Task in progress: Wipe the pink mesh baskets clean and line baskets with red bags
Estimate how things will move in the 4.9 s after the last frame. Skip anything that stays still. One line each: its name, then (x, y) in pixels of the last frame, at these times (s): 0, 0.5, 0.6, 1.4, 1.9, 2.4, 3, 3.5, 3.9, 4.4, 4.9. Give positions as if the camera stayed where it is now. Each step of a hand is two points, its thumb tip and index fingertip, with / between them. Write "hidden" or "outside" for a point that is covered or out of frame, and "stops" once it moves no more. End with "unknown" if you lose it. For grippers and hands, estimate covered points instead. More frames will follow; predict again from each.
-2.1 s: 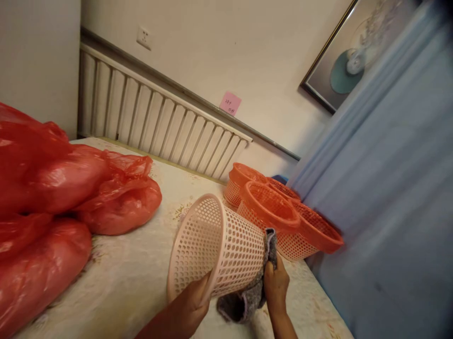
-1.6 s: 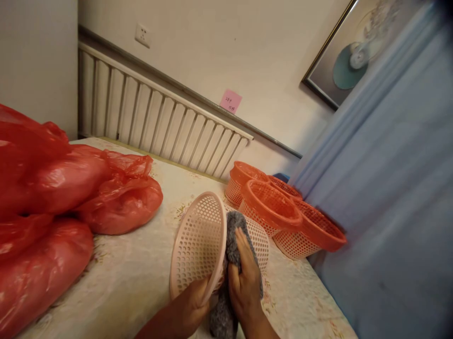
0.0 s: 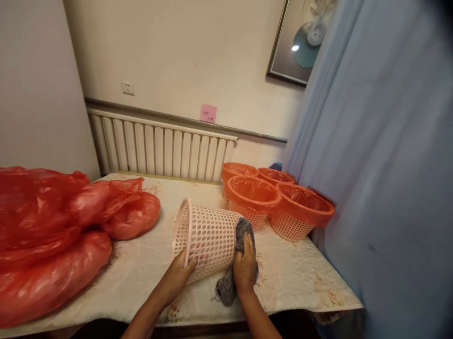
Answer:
pink mesh basket: (207, 240) (208, 239) (208, 240) (209, 243) (207, 245) (210, 245) (207, 250) (211, 246) (211, 240) (202, 244) (206, 244)
gray cleaning cloth: (236, 262) (204, 265) (202, 268) (211, 269) (239, 266) (203, 271) (240, 272) (238, 281) (209, 266) (229, 268) (230, 280)
left hand: (199, 255)/(202, 244) (198, 263)/(203, 249) (197, 264)/(203, 250) (198, 254)/(201, 243) (196, 259)/(201, 248) (195, 270)/(201, 256) (195, 285)/(202, 268) (193, 258)/(198, 248) (195, 261)/(201, 250) (194, 268)/(200, 256) (195, 253)/(198, 248)
right hand: (242, 253)/(245, 233) (202, 257)/(193, 231) (201, 247)/(192, 223) (214, 247)/(204, 225) (246, 250)/(246, 232) (202, 248)/(193, 223) (249, 234)/(246, 223) (254, 252)/(255, 243) (210, 258)/(204, 238) (235, 223)/(229, 219) (247, 245)/(248, 232)

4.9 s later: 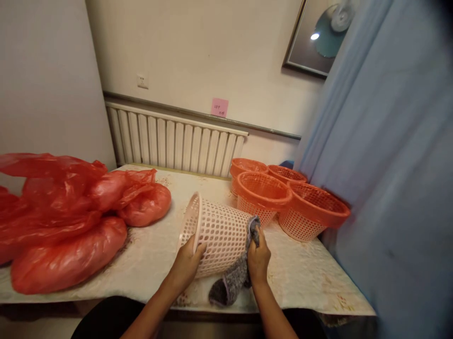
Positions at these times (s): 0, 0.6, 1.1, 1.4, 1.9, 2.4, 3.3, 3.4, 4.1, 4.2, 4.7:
pink mesh basket: (215, 235) (218, 232) (216, 237) (215, 236) (217, 233) (208, 236) (218, 238) (218, 239) (216, 244) stops
gray cleaning cloth: (237, 271) (210, 261) (247, 262) (239, 270) (220, 256) (238, 260) (218, 260) (216, 262) (235, 281) (230, 282) (231, 258)
left hand: (205, 243)/(208, 238) (200, 253)/(205, 246) (202, 261)/(206, 256) (203, 244)/(205, 238) (202, 250)/(206, 240) (201, 251)/(204, 246) (201, 267)/(205, 260) (201, 269)/(205, 261) (210, 287)/(217, 275) (212, 287)/(219, 274) (226, 292)/(232, 280)
right hand: (256, 240)/(257, 227) (209, 238)/(201, 220) (258, 225)/(253, 221) (257, 243)/(258, 231) (210, 248)/(202, 234) (239, 214)/(234, 212) (211, 245)/(201, 230) (211, 237)/(200, 222) (251, 254)/(253, 240) (247, 258)/(247, 246) (219, 259)/(223, 244)

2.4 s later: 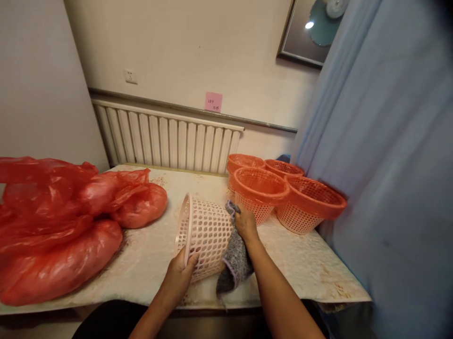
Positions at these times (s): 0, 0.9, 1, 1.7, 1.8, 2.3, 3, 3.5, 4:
pink mesh basket: (205, 235) (215, 237) (215, 238) (214, 243) (209, 243) (211, 244) (204, 265) (216, 258) (218, 235)
gray cleaning cloth: (236, 257) (215, 260) (214, 263) (234, 278) (229, 280) (228, 257) (245, 253) (261, 273) (233, 249)
left hand: (198, 252)/(201, 246) (199, 268)/(203, 260) (199, 269)/(203, 261) (209, 287)/(216, 274) (211, 286)/(217, 273) (225, 291)/(231, 278) (159, 254)/(159, 242) (192, 262)/(198, 245) (214, 267)/(217, 245)
right hand: (236, 212)/(231, 209) (208, 245)/(197, 230) (207, 237)/(196, 222) (249, 250)/(251, 236) (246, 255)/(246, 243) (216, 258)/(220, 244) (243, 256)/(240, 250) (268, 241)/(269, 237) (243, 230)/(244, 221)

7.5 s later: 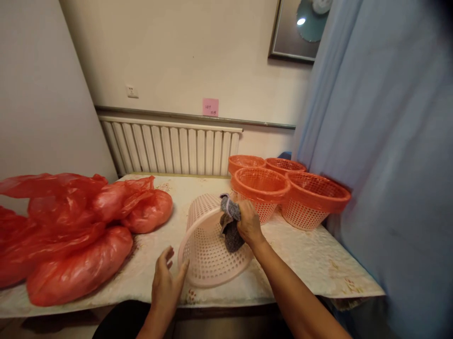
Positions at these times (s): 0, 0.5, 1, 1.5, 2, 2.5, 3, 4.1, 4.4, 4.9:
pink mesh basket: (212, 241) (208, 241) (215, 241) (212, 242) (210, 243) (202, 245) (211, 246) (217, 245) stops
gray cleaning cloth: (231, 224) (221, 244) (233, 248) (232, 251) (231, 254) (232, 239) (228, 247) (231, 265) (209, 272) (214, 261)
left hand: (185, 257)/(171, 247) (195, 232)/(204, 218) (195, 234)/(204, 221) (188, 239)/(196, 222) (183, 241)/(192, 224) (173, 263)/(172, 250) (186, 253)/(192, 231) (186, 261)/(185, 239) (187, 275)/(182, 257) (193, 288)/(195, 287)
right hand: (240, 213)/(234, 211) (235, 218)/(228, 215) (255, 235)/(252, 227) (252, 246)/(253, 238) (248, 251)/(251, 241) (248, 236)/(243, 228) (241, 222)/(234, 216) (245, 271)/(241, 253) (217, 282)/(209, 260) (215, 254)/(211, 246)

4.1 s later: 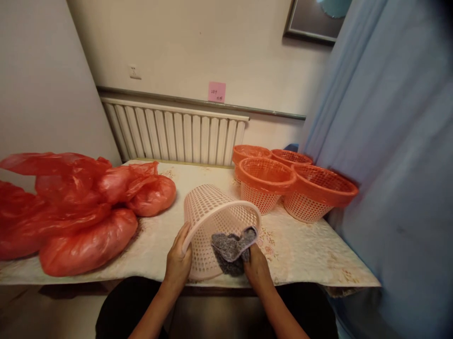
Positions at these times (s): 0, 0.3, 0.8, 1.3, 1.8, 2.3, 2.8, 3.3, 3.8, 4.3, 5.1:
pink mesh basket: (219, 231) (219, 229) (220, 232) (221, 232) (224, 232) (225, 232) (225, 233) (231, 236) (229, 239) (234, 242) (247, 240)
gray cleaning cloth: (232, 250) (210, 256) (216, 246) (216, 247) (212, 254) (208, 262) (211, 261) (214, 260) (218, 254) (217, 263) (236, 253)
left hand: (189, 244)/(189, 224) (190, 257)/(185, 240) (195, 269)/(197, 269) (196, 268)/(196, 273) (207, 274)/(207, 271) (200, 260)/(199, 267) (209, 274)/(207, 274) (204, 263)/(201, 267) (206, 276)/(201, 271) (202, 270)/(199, 273) (218, 287)/(213, 295)
right hand: (245, 257)/(242, 240) (217, 265)/(210, 245) (217, 239)/(213, 232) (222, 251)/(217, 252) unknown

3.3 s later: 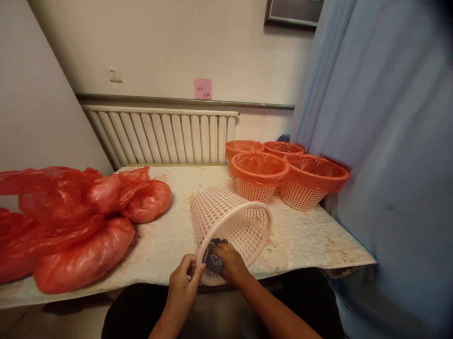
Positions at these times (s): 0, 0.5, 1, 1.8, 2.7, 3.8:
pink mesh basket: (228, 233) (227, 236) (232, 238) (245, 235) (252, 241) (242, 242)
gray cleaning cloth: (214, 258) (218, 252) (218, 261) (236, 249) hidden (216, 214)
left hand: (202, 263)/(200, 267) (207, 275)/(202, 271) (202, 270)/(200, 273) (219, 284)/(215, 292) (214, 246)/(211, 239) (204, 223)/(203, 201)
right hand: (219, 260)/(212, 255) (230, 259)/(220, 249) (225, 267)/(217, 258) (242, 254)/(234, 246) unknown

